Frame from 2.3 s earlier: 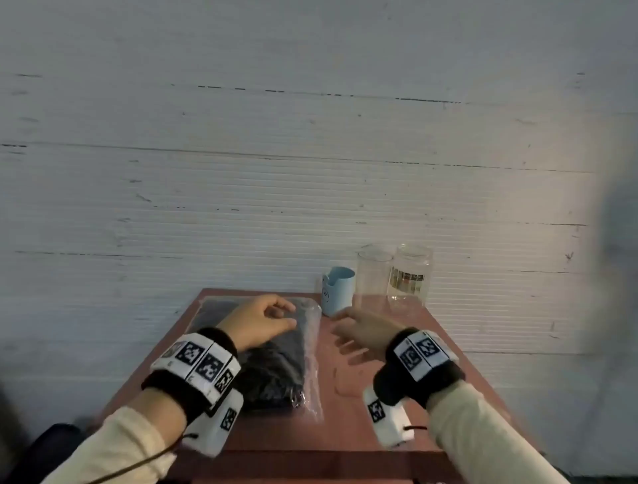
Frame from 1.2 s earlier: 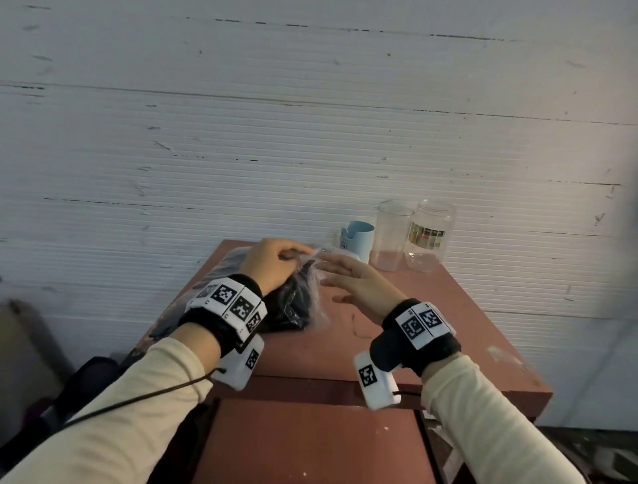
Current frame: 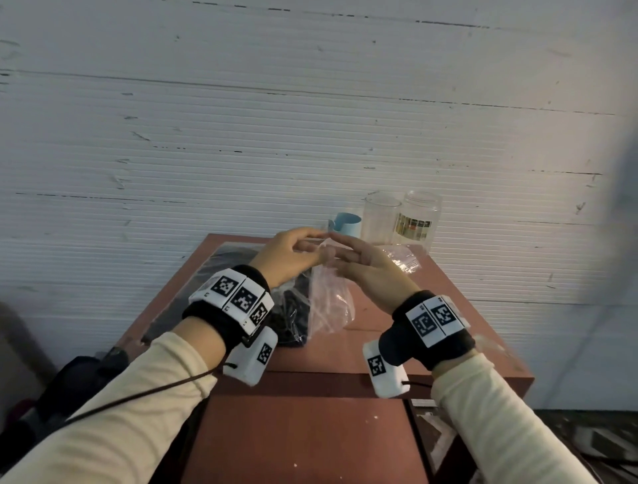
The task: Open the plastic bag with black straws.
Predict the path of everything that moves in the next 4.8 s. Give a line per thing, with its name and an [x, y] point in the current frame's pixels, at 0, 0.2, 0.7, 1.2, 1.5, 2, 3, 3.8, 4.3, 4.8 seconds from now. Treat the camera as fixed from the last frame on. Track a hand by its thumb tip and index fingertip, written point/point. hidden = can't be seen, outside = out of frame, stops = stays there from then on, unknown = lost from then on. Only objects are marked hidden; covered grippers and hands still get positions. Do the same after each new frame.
clear plastic bag of black straws: [277, 301] [278, 302] [281, 300] [305, 296] [314, 296] [310, 298] [300, 299] [290, 302] [285, 302] [283, 300]
left hand: [335, 249]/[332, 233] [315, 257]/[325, 242] [303, 262]/[314, 241] [344, 234]/[343, 219] [368, 221]/[359, 222] [351, 231]/[347, 232] [348, 241]/[346, 240] [324, 249]/[336, 241] [301, 272]/[302, 241] [297, 265]/[303, 239]
right hand: [338, 269]/[329, 236] [351, 263]/[338, 249] [358, 253]/[358, 237] [373, 231]/[370, 208] [360, 232]/[375, 220] [350, 235]/[352, 228] [347, 249]/[347, 244] [382, 252]/[348, 247] [400, 282]/[384, 252] [393, 278]/[361, 242]

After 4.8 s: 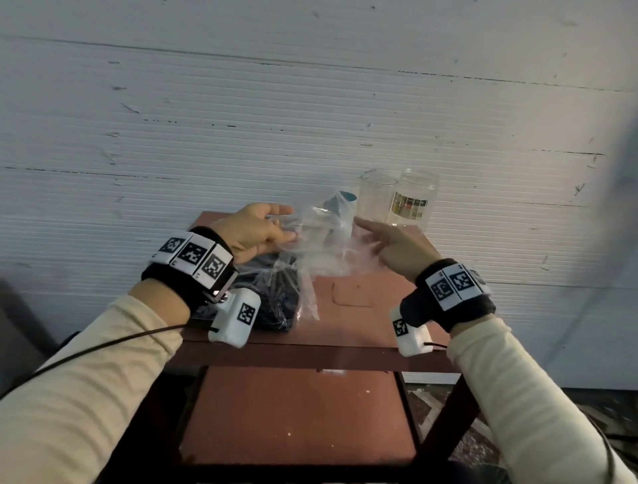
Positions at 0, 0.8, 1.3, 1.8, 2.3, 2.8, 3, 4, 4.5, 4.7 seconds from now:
clear plastic bag of black straws: [274, 274] [268, 278] [265, 256] [288, 207] [287, 232] [288, 247] [290, 251] [302, 269] stops
left hand: [289, 240]/[295, 214] [262, 244]/[275, 229] [267, 219]/[281, 195] [264, 179]/[267, 163] [277, 201]/[269, 177] [266, 181]/[273, 179] [265, 199]/[276, 187] [285, 241]/[281, 236] [271, 260]/[273, 253] [280, 252]/[274, 251]
right hand: [386, 254]/[355, 218] [325, 259]/[328, 230] [313, 221]/[314, 184] [341, 173]/[318, 132] [315, 194]/[315, 178] [321, 182]/[323, 172] [332, 195]/[330, 193] [353, 228]/[351, 256] [339, 278]/[353, 260] [326, 283]/[352, 249]

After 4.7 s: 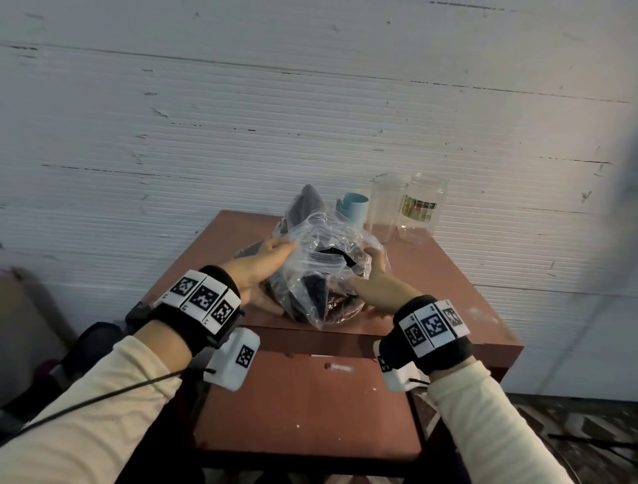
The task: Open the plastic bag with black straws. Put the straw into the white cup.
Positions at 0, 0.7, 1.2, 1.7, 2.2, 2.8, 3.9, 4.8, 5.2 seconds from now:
clear plastic bag of black straws: [317, 263] [321, 210] [305, 221] [312, 226] [313, 229] [313, 225] [317, 241] [320, 250] [319, 250]
left hand: [299, 244]/[293, 245] [297, 221]/[283, 195] [293, 230]/[265, 199] [296, 254]/[281, 216] [284, 252]/[287, 218] [279, 170]/[274, 169] [274, 175]/[283, 180] [283, 183]/[293, 181] [278, 196]/[294, 198]
right hand: [341, 274]/[365, 245] [360, 226]/[366, 165] [333, 218]/[340, 189] [345, 173]/[355, 172] [367, 180]/[360, 170] [354, 164]/[362, 156] [361, 180]/[359, 187] [339, 190]/[344, 200] [343, 186]/[343, 204]

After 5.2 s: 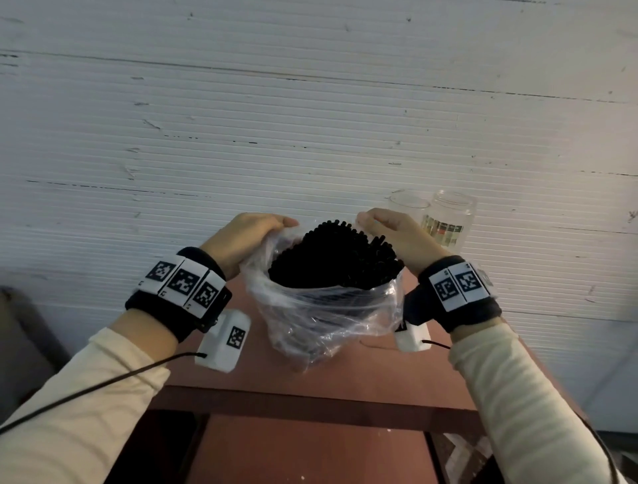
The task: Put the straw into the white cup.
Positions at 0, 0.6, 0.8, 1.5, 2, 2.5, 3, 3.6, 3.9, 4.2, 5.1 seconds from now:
clear plastic bag of black straws: [329, 292] [313, 295] [310, 285] [320, 281] [327, 278] [327, 276] [325, 273] [321, 280] [327, 282] [330, 284] [262, 240]
left hand: [279, 226]/[299, 229] [263, 249]/[268, 240] [249, 255]/[261, 226] [282, 276]/[276, 228] [313, 300]/[285, 225] [302, 210]/[307, 187] [275, 211]/[288, 208] [294, 257]/[264, 208] [296, 269]/[279, 237] [307, 271]/[287, 231] [251, 213]/[250, 177]
right hand: [358, 214]/[357, 235] [374, 252]/[358, 232] [371, 248]/[364, 216] [374, 233]/[355, 238] [335, 302]/[345, 244] [372, 212]/[370, 182] [366, 208]/[358, 195] [343, 227]/[346, 200] [361, 222]/[363, 195] [342, 234]/[339, 202] [306, 217]/[321, 175]

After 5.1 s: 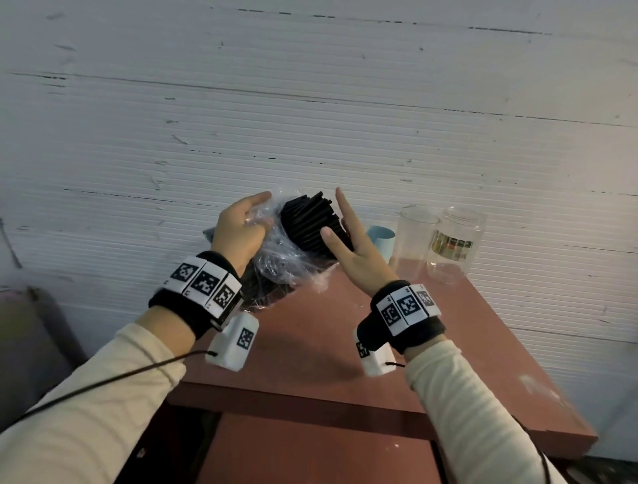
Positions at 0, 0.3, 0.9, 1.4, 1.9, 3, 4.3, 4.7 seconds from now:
clear plastic bag of black straws: [281, 250] [282, 255] [289, 274] [290, 275] [290, 275] [296, 282] [292, 280] [291, 279]
pale blue-white cup: [380, 244] [380, 244] [373, 249] [370, 249] [416, 258] [432, 279] stops
bunch of black straws: hidden hidden hidden hidden hidden hidden [341, 269] [356, 266]
left hand: [271, 224]/[271, 191] [284, 226]/[288, 201] [307, 264]/[309, 239] [308, 265]/[310, 240] [304, 267]/[311, 242] [317, 257]/[312, 234] [308, 270]/[309, 240] [306, 267]/[311, 235]
right hand: [323, 229]/[337, 190] [317, 245]/[320, 221] [357, 239]/[392, 238] [361, 238]/[392, 231] [406, 245]/[436, 236] [335, 267]/[338, 260] [358, 263]/[354, 262] [384, 260]/[378, 260]

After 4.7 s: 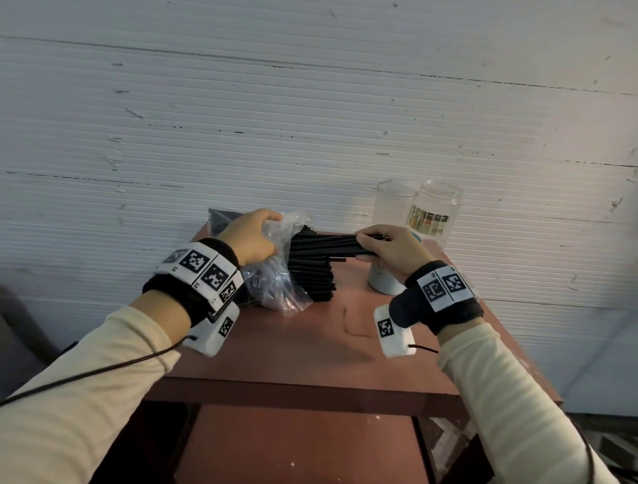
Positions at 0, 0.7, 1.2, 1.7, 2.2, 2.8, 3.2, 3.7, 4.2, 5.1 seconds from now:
clear plastic bag of black straws: [261, 261] [247, 262] stops
pale blue-white cup: [390, 271] [390, 271] [390, 271] [390, 271] [390, 271] [390, 271] [401, 263] [429, 283] stops
bunch of black straws: [329, 245] [400, 233] [446, 203] [413, 269] [420, 270] [468, 257] [561, 178] [497, 204] [445, 239] [438, 243]
left hand: [276, 248]/[281, 214] [389, 250]/[375, 246] [475, 219]/[452, 228] [444, 279]/[432, 272] [458, 280]/[431, 301] [497, 292]/[477, 257] [435, 260]/[387, 208] [449, 285]/[426, 263] [441, 285]/[421, 255] [389, 245]/[392, 220]
right hand: [358, 238]/[353, 238] [426, 222]/[417, 218] [478, 145]/[476, 104] [406, 217]/[399, 200] [415, 229]/[421, 199] [447, 240]/[455, 240] [540, 153]/[546, 159] [487, 180]/[498, 189] [420, 229]/[442, 235] [431, 205]/[429, 206]

